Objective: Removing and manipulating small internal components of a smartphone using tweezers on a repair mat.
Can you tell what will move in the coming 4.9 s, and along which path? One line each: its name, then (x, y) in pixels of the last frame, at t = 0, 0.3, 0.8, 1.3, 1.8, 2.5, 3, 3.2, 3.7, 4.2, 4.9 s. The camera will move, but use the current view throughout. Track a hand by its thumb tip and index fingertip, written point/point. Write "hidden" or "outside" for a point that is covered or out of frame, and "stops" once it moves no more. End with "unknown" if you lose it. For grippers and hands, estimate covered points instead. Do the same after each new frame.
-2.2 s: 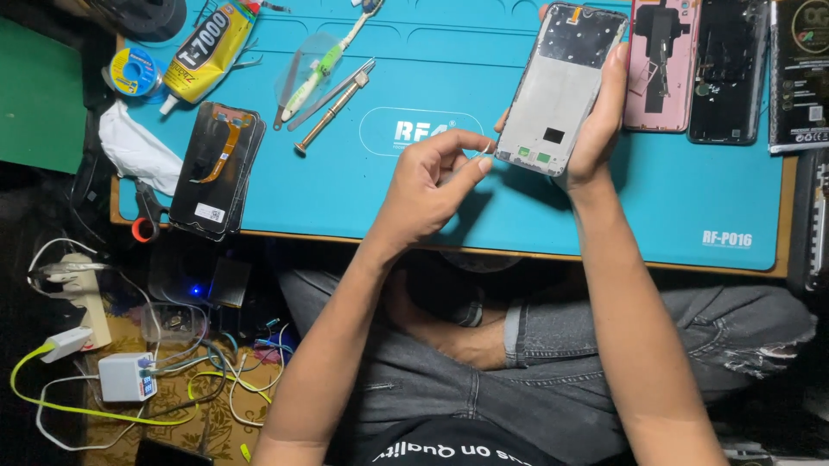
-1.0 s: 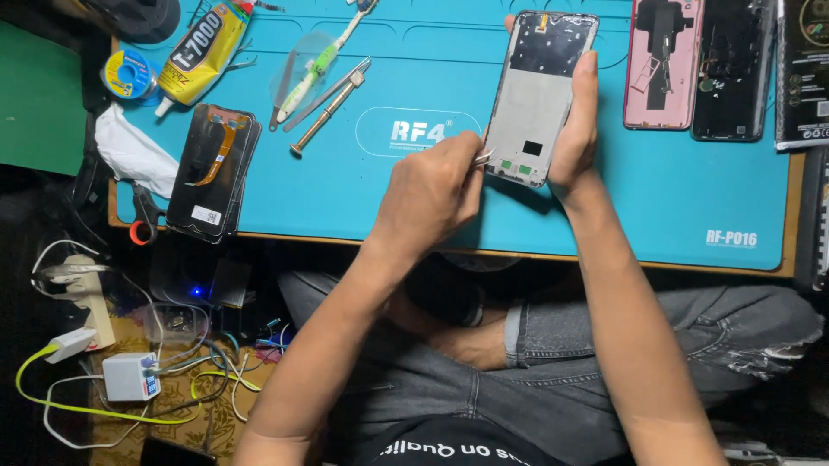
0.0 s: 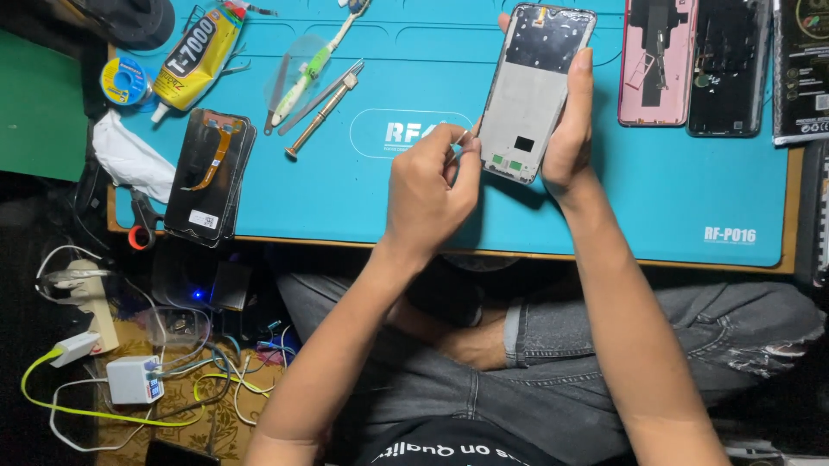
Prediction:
curved metal tweezers: (459, 145) (475, 151) (467, 146) (471, 145) (427, 133) (471, 145) (470, 141) (427, 140) (385, 138) (425, 121) (459, 160)
left hand: (470, 148)/(469, 153) (472, 159)/(474, 153) (477, 153)/(475, 153) (473, 157)/(475, 151) (444, 127)/(451, 134) (473, 156)/(476, 155) (476, 151)/(477, 150) (444, 140)/(451, 146) (410, 133)/(414, 139) (428, 134)/(437, 109) (475, 163)/(488, 138)

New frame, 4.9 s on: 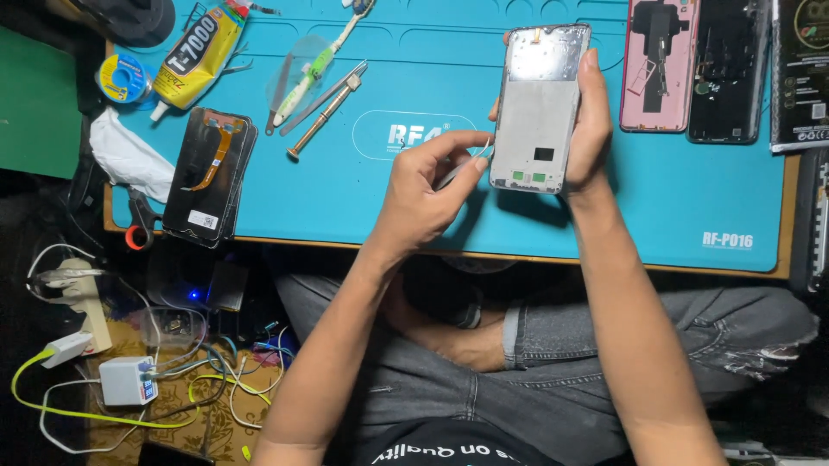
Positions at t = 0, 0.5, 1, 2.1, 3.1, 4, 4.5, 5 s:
smartphone chassis with silver and black plate: (539, 109) (536, 112) (546, 107) (529, 116) (534, 117) (518, 119) stops
curved metal tweezers: (464, 164) (463, 161) (465, 162) (458, 154) (465, 149) (446, 147) (452, 148) (457, 148)
left hand: (480, 168)/(492, 143) (479, 162)/(489, 158) (479, 167)/(494, 142) (475, 151)/(482, 156) (476, 153)/(489, 153) (473, 145)/(464, 163) (474, 147)/(472, 165) (473, 151)/(471, 162)
right hand: (594, 62)/(515, 39) (586, 60)/(505, 45) (604, 59)/(524, 32) (578, 68)/(507, 79) (578, 64)/(500, 55) (564, 76)/(514, 77) (564, 73)/(499, 81) (562, 78)/(516, 83)

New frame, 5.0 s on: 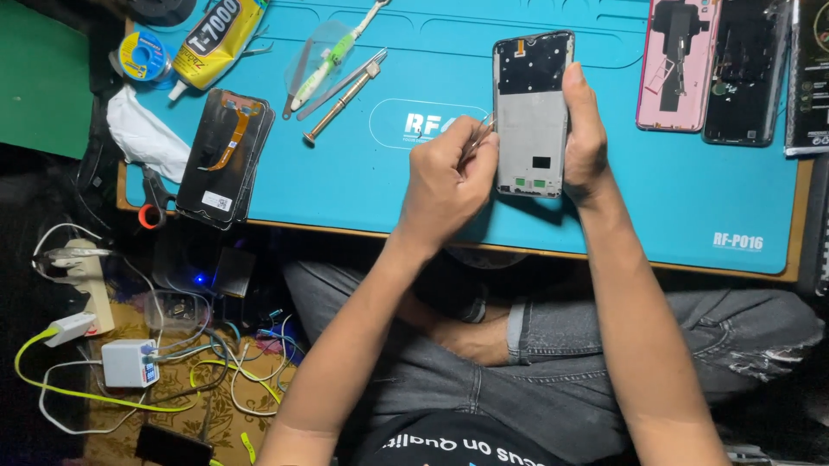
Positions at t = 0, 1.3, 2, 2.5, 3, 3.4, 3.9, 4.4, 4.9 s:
smartphone chassis with silver and black plate: (532, 114) (529, 115) (546, 107) (568, 96) (550, 108) (555, 104) (550, 112) (559, 108) (551, 115)
curved metal tweezers: (475, 140) (469, 138) (460, 140) (482, 157) (477, 149) (477, 149) (475, 149) (482, 152) (483, 138)
right hand: (580, 75)/(533, 80) (576, 79)/(525, 86) (601, 66)/(523, 75) (631, 60)/(560, 47) (603, 68)/(531, 70) (613, 70)/(541, 62) (605, 73)/(532, 70) (616, 71)/(549, 64) (608, 74)/(557, 73)

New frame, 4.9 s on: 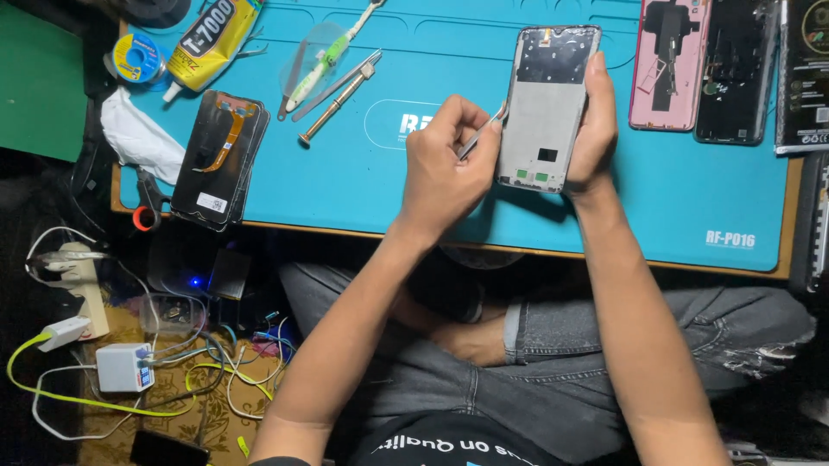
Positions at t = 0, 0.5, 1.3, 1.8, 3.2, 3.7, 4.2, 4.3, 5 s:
curved metal tweezers: (479, 133) (484, 123) (483, 146) (484, 129) (471, 137) (453, 135) (461, 136) stops
left hand: (491, 130)/(484, 139) (497, 117)/(490, 129) (495, 143)/(488, 153) (496, 126)/(485, 137) (493, 131)/(483, 133) (469, 122)/(469, 117) (474, 130)/(473, 127) (474, 130)/(473, 127) (482, 134)/(483, 133)
right hand: (604, 67)/(553, 67) (605, 69)/(552, 67) (609, 68)/(538, 67) (604, 65)/(551, 66) (605, 61)/(527, 64) (599, 61)/(528, 61) (597, 59)/(526, 61) (598, 58)/(527, 60) (597, 58)/(521, 66)

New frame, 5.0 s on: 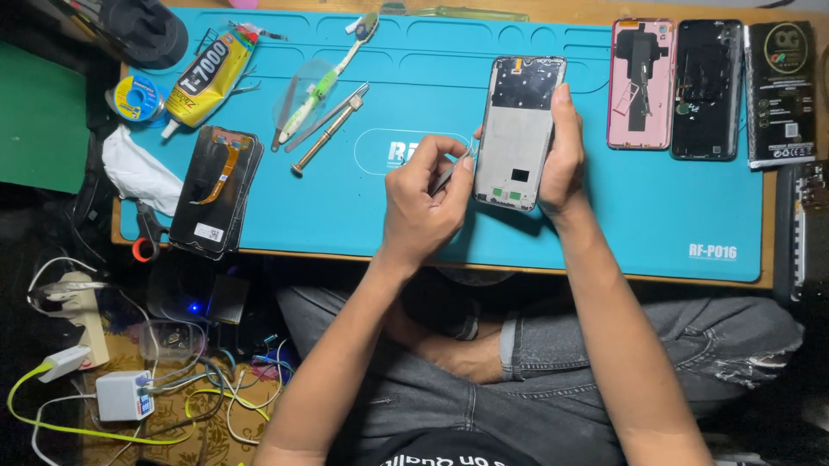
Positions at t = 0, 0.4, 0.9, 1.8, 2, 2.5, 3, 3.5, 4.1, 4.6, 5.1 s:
smartphone chassis with silver and black plate: (519, 133) (520, 130) (526, 132) (517, 143) (518, 145) (516, 146) (522, 146) (519, 147) (513, 151) stops
left hand: (466, 165)/(467, 164) (464, 163)/(463, 164) (463, 164)/(467, 149) (461, 167)/(475, 146) (459, 167)/(477, 146) (462, 164)/(476, 151) (463, 165)/(468, 144) (466, 162)/(477, 139) (466, 158)/(476, 147) (465, 156)/(475, 145) (474, 165)/(469, 139)
right hand: (567, 94)/(500, 102) (567, 91)/(501, 102) (581, 84)/(501, 96) (566, 105)/(515, 82) (576, 105)/(502, 95) (564, 105)/(518, 95) (567, 91)/(521, 91) (566, 97)/(519, 95) (551, 102)/(500, 109) (553, 104)/(499, 104) (558, 110)/(513, 104)

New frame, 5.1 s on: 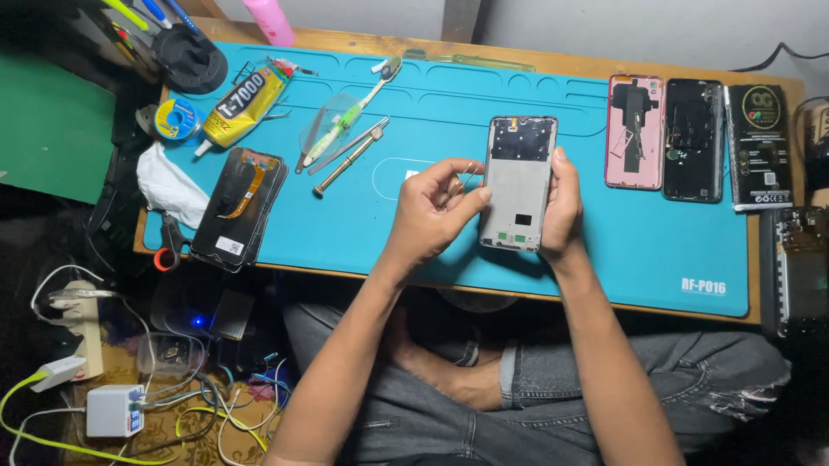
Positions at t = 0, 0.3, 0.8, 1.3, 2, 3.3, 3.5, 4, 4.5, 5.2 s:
smartphone chassis with silver and black plate: (518, 184) (511, 187) (507, 188) (504, 191) (509, 190) (533, 176) (527, 180) (526, 178) (520, 180) (516, 187)
curved metal tweezers: (456, 189) (452, 180) (449, 175) (445, 175) (425, 171) (470, 193) (468, 188) (469, 198) (465, 187) (468, 168)
left hand: (487, 196)/(483, 172) (475, 183)/(480, 180) (472, 178)/(475, 189) (467, 176)/(471, 189) (441, 156)/(453, 180) (481, 190)/(479, 190) (477, 187)/(476, 185) (478, 196)/(475, 196) (475, 185)/(473, 186) (477, 169)/(486, 149)
right hand: (563, 151)/(522, 144) (552, 148)/(512, 146) (546, 157)/(510, 154) (541, 165)/(503, 168) (549, 161)/(488, 163) (581, 144)/(525, 139) (574, 151)/(533, 142) (573, 153)/(521, 147) (559, 147)/(505, 153) (553, 154)/(499, 149)

